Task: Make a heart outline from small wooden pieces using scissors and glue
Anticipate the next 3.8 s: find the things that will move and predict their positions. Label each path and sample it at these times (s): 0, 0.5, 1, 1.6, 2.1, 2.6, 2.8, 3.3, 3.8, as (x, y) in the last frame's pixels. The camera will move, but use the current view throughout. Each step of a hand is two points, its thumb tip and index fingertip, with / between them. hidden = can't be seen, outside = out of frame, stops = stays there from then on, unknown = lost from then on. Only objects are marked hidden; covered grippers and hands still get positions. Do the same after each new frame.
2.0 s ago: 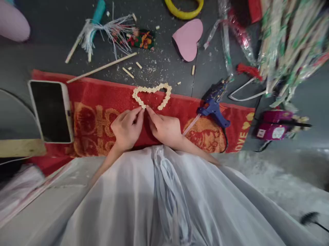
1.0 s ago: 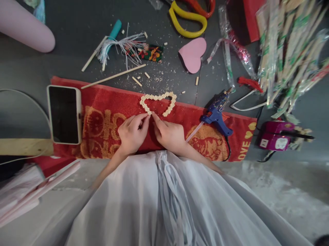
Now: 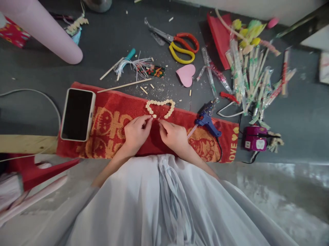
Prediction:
left hand: (150, 118)/(150, 117) (147, 119)/(150, 116) (147, 122)/(151, 118) (145, 117)/(144, 110) (144, 114)/(145, 115) (121, 116)/(121, 117) (114, 114)/(114, 115) (131, 121)/(131, 112) (142, 124)/(145, 120)
right hand: (162, 126)/(158, 121) (156, 119)/(157, 114) (156, 120)/(157, 117) (156, 119)/(158, 119) (159, 119)/(159, 121) (158, 120)/(158, 121) (157, 121)/(156, 117) (156, 120)/(158, 120) (156, 119)/(158, 117)

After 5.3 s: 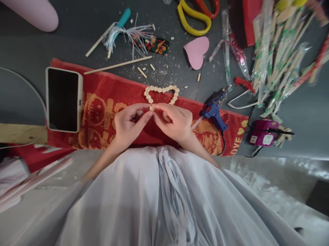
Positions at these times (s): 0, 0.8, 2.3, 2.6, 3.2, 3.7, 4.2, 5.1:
small flower-shaped wooden piece: (152, 108) (146, 121) (154, 117) (155, 112) (154, 108) (152, 108) stops
left hand: (151, 112)/(150, 107) (145, 124)/(147, 116) (154, 119)/(152, 118) (155, 114)/(152, 115) (151, 112)/(152, 110) (150, 112)/(150, 110) (152, 111)/(151, 110) (143, 108)/(142, 96)
right hand: (153, 112)/(149, 108) (150, 121)/(147, 120) (156, 118)/(153, 117) (156, 114)/(154, 114) (177, 111)/(175, 110) (180, 107)/(177, 107) (179, 103)/(174, 105) (184, 104)/(176, 103)

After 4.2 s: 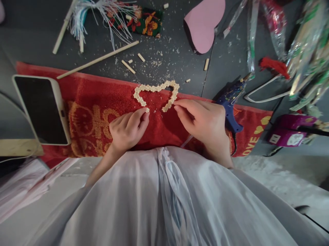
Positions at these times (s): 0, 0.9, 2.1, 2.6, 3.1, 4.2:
left hand: (146, 115)/(146, 113) (136, 112)/(133, 98) (138, 111)/(133, 98) stops
right hand: (177, 107)/(172, 107) (184, 106)/(175, 103) (185, 106)/(174, 93) (185, 106)/(174, 93) (185, 107)/(173, 94) (184, 104)/(176, 88)

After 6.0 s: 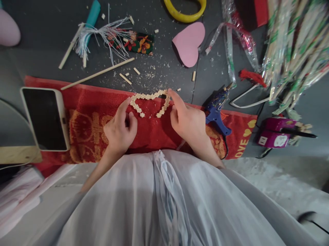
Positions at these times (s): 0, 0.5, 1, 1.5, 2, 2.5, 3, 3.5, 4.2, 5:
left hand: (130, 115)/(128, 100) (130, 114)/(128, 100) (130, 114)/(128, 99) (130, 115)/(128, 99) (129, 114)/(128, 100) (120, 94)/(132, 86) (137, 102)/(148, 97) (131, 95)/(141, 92) (123, 95)/(135, 95) (121, 98)/(131, 103)
right hand: (177, 110)/(170, 91) (177, 110)/(171, 92) (177, 110)/(171, 92) (177, 110)/(171, 92) (176, 110)/(172, 92) (179, 100)/(165, 90) (169, 107)/(152, 97) (175, 103)/(161, 92) (177, 102)/(165, 92) (181, 103)/(167, 97)

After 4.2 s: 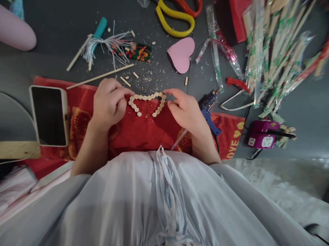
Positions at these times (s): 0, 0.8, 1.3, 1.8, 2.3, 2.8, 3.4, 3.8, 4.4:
left hand: (123, 95)/(133, 96) (121, 97)/(130, 102) (119, 98)/(130, 102) (122, 97)/(129, 103) (123, 96)/(129, 102) stops

